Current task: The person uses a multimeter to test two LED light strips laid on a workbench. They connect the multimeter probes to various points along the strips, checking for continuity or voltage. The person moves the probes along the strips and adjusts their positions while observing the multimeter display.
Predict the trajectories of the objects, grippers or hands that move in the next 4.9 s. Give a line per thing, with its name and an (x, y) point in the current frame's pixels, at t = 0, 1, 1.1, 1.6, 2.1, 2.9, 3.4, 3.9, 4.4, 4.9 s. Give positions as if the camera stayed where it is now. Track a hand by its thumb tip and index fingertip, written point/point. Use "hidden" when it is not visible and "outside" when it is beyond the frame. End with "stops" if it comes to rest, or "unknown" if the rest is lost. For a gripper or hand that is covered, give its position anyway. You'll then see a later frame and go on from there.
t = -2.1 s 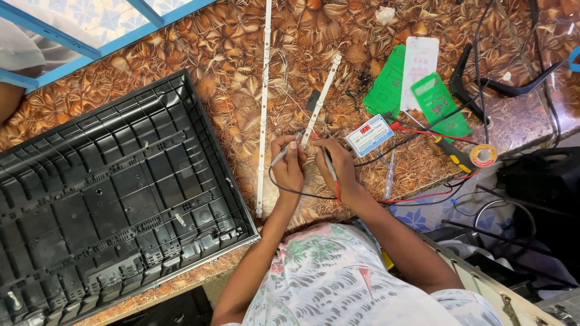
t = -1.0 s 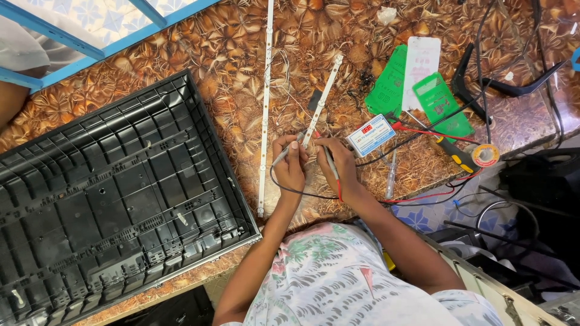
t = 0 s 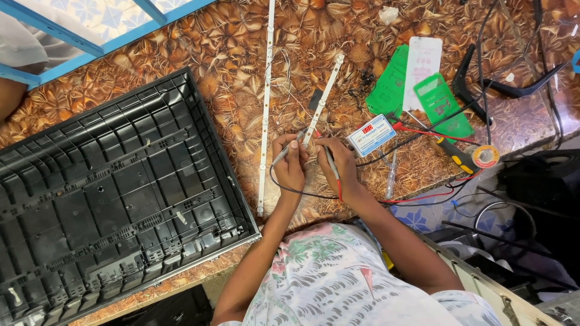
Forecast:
grey test probe with black lead: (286, 150) (287, 149) (286, 149) (287, 149) (286, 149) (286, 149) (286, 150) (286, 150) (279, 160) (282, 162)
left hand: (293, 142)/(297, 137) (294, 141)/(297, 137) (293, 141)/(298, 137) (293, 141)/(297, 137) (293, 141)/(298, 137) (293, 141)/(297, 137) (294, 141)/(298, 137) (294, 142)/(298, 137) (285, 151)/(280, 131) (287, 159)/(280, 139)

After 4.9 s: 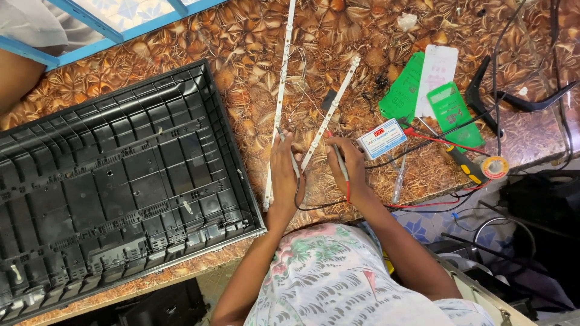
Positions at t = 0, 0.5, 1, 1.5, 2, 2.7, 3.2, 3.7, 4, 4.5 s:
grey test probe with black lead: (292, 158) (296, 168) (291, 192) (276, 168) (252, 147) (266, 110) stops
grey test probe with red lead: (340, 159) (339, 159) (340, 161) (326, 139) (280, 99) (306, 98) stops
white LED strip: (280, 101) (282, 110) (281, 129) (279, 134) (275, 127) (279, 118) stops
left hand: (297, 155)/(291, 135) (303, 168)/(296, 146) (297, 191)/(291, 168) (279, 167)/(272, 138) (255, 145)/(247, 121) (270, 110)/(260, 89) (266, 108)/(265, 93) stops
right hand: (330, 146)/(326, 142) (331, 146)/(327, 142) (331, 146)/(325, 143) (310, 128)/(308, 118) (271, 97)/(264, 83) (297, 90)/(287, 82) (299, 92)/(295, 90) stops

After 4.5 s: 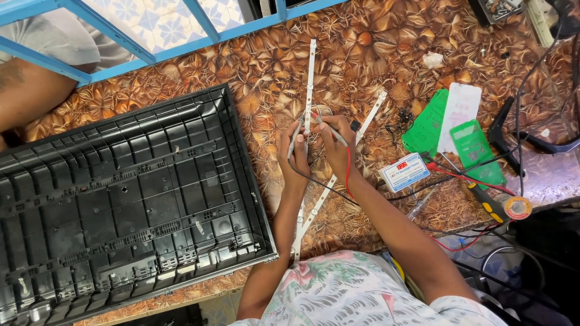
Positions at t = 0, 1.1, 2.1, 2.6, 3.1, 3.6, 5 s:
grey test probe with red lead: (333, 130) (332, 132) (333, 132) (346, 121) (364, 138) (352, 162) (332, 135)
right hand: (326, 124)/(321, 121) (325, 124)/(321, 121) (325, 124)/(321, 122) (336, 114)/(333, 106) (357, 128)/(356, 124) (348, 150)/(343, 151) (325, 130)/(320, 125)

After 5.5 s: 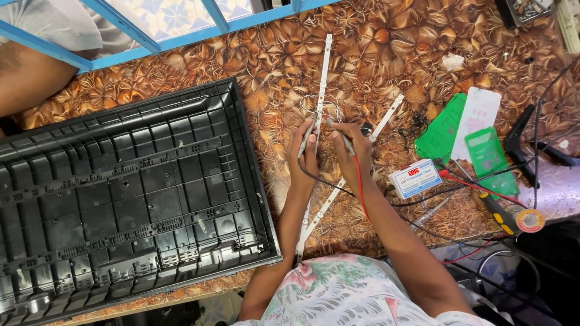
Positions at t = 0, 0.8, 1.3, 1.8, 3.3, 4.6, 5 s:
grey test probe with red lead: (343, 138) (344, 137) (343, 136) (343, 136) (344, 137) (343, 148) (359, 185)
right hand: (336, 131)/(332, 126) (336, 131)/(332, 125) (338, 131)/(332, 125) (338, 130)/(332, 125) (338, 130)/(332, 126) (336, 145)/(332, 136) (355, 181)/(349, 171)

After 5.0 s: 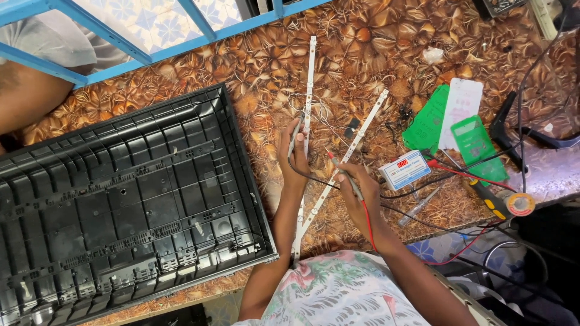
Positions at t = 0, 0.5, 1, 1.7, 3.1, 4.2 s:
grey test probe with black lead: (295, 137) (287, 142) (300, 167) (334, 182) (310, 239) (283, 252)
grey test probe with red lead: (348, 179) (375, 194) (380, 195) (389, 197) (383, 200) (322, 207)
white LED strip: (334, 177) (334, 177) (334, 177) (334, 177) (316, 196) (334, 167)
left hand: (297, 136)/(298, 120) (289, 143)/(288, 125) (304, 162)/(299, 143) (344, 172)/(347, 151) (316, 238)/(320, 222) (291, 246)/(286, 233)
right hand: (344, 175)/(338, 166) (369, 191)/(365, 179) (376, 192)/(371, 180) (384, 194)/(380, 182) (381, 201)/(376, 188) (319, 214)/(310, 210)

